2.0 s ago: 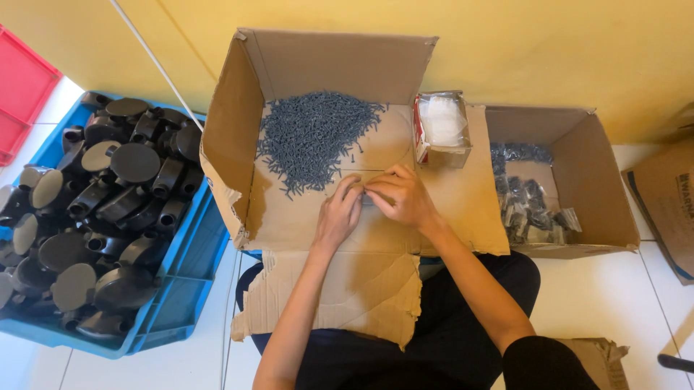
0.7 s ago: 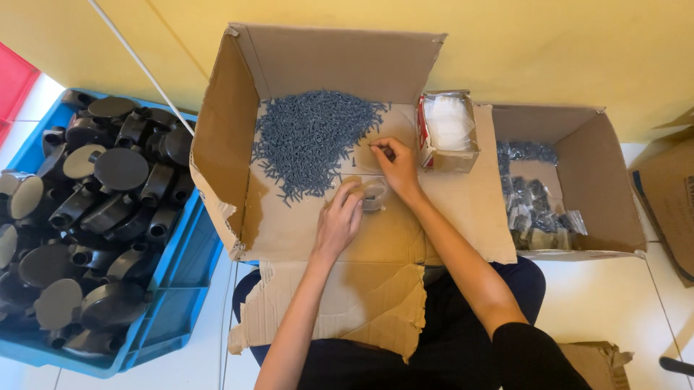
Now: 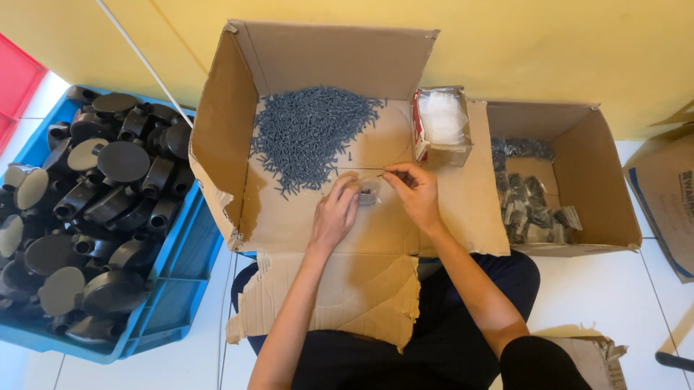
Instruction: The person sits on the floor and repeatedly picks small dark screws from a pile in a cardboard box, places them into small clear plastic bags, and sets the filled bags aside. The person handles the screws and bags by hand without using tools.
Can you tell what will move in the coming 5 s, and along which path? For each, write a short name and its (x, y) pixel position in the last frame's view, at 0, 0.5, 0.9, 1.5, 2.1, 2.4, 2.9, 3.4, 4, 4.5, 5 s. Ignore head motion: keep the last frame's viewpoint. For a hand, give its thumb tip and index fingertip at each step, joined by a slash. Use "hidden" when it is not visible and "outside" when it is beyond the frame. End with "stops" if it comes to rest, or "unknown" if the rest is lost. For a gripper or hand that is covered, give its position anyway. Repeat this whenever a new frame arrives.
right hand: (384, 174)/(386, 168) (372, 190)/(368, 175) (370, 141)/(368, 151) (357, 148)/(352, 140) (355, 155)/(354, 153) (384, 157)/(380, 153) (384, 186)/(381, 177) (369, 195)/(366, 190) (351, 146)/(345, 138) (354, 142)/(351, 140) (397, 185)/(397, 181)

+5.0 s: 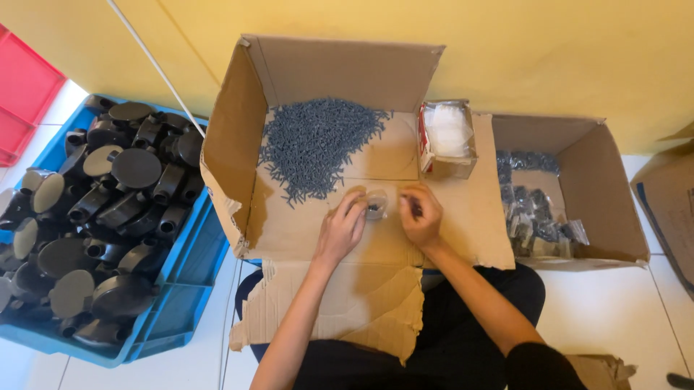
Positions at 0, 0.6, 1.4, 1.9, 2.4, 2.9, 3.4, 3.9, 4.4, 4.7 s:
right hand: (402, 197)/(402, 193) (384, 207)/(384, 204) (353, 158)/(350, 151) (345, 156)/(345, 155) (381, 164)/(382, 162) (393, 185)/(394, 180) (387, 207)/(386, 202) (377, 214)/(377, 209) (382, 170)/(380, 161) (332, 130)/(330, 122)

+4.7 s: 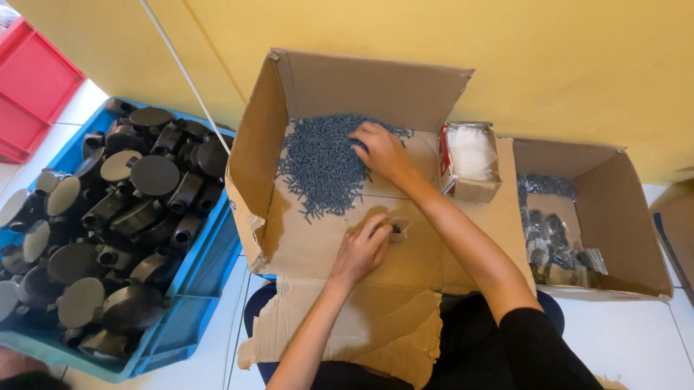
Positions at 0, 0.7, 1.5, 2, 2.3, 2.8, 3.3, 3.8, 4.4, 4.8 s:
right hand: (353, 146)/(351, 138) (371, 151)/(367, 141) (403, 225)/(399, 222) (398, 199)/(394, 194) (389, 168)/(387, 163) (382, 166)/(379, 161) (391, 170)/(390, 168) (420, 215)/(421, 211) (396, 237)/(395, 229) (398, 241)/(392, 229)

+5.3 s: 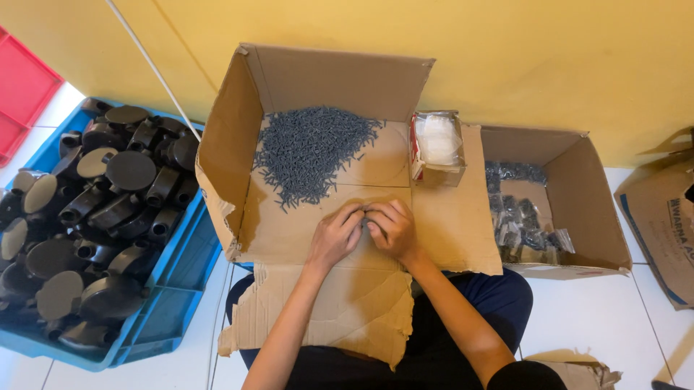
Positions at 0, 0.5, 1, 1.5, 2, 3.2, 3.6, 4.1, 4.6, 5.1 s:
left hand: (360, 217)/(365, 215) (361, 220)/(365, 216) (361, 218)/(366, 214) (362, 219)/(368, 216) (362, 219)/(370, 215) (364, 218)/(368, 215) (369, 221)/(371, 207) (371, 222)/(371, 203) stops
right hand: (368, 223)/(365, 217) (373, 165)/(364, 161) (371, 162)/(366, 160) (383, 208)/(382, 204) (366, 219)/(365, 213) (378, 218)/(377, 216) (366, 159)/(364, 150) (355, 162)/(352, 153) (357, 159)/(354, 153) (356, 161)/(357, 158)

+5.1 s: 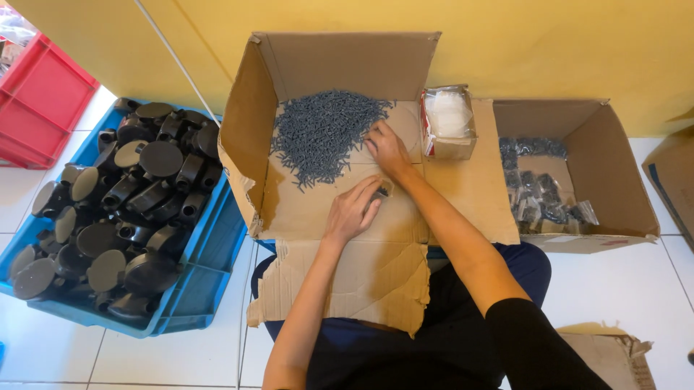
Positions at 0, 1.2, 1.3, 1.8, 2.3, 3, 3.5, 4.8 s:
left hand: (381, 199)/(383, 182) (374, 195)/(379, 195) stops
right hand: (366, 142)/(366, 138) (381, 195)/(378, 192) (382, 191)/(378, 188) (387, 200)/(375, 187) (405, 185)/(403, 194) (363, 130)/(364, 122) (359, 135)/(359, 133) (381, 187)/(384, 188)

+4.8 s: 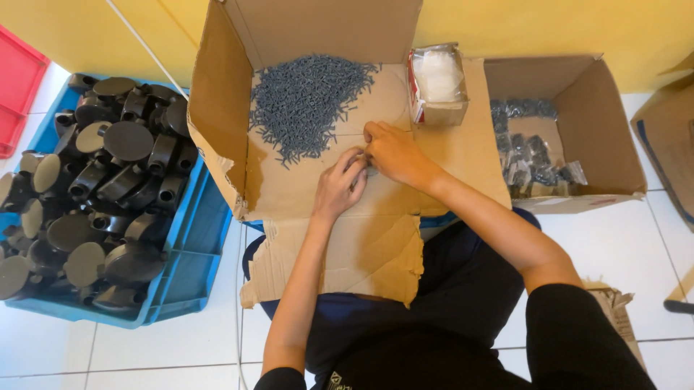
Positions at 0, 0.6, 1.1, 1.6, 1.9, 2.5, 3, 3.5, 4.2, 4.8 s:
left hand: (364, 170)/(368, 166) (373, 181)/(361, 146) (372, 178)/(363, 148) (368, 179)/(364, 148) (367, 180)/(366, 152) (369, 180)/(369, 152) (371, 179)/(370, 151) (371, 180)/(371, 150) (365, 172)/(371, 168) (366, 170)/(372, 167)
right hand: (372, 158)/(374, 160) (368, 108)/(364, 102) (358, 108)/(355, 105) (385, 144)/(384, 135) (378, 166)/(377, 165) (380, 166)/(382, 164) (373, 185)/(385, 169) (375, 191)/(386, 170) (376, 177)/(380, 169) (334, 126)/(328, 123)

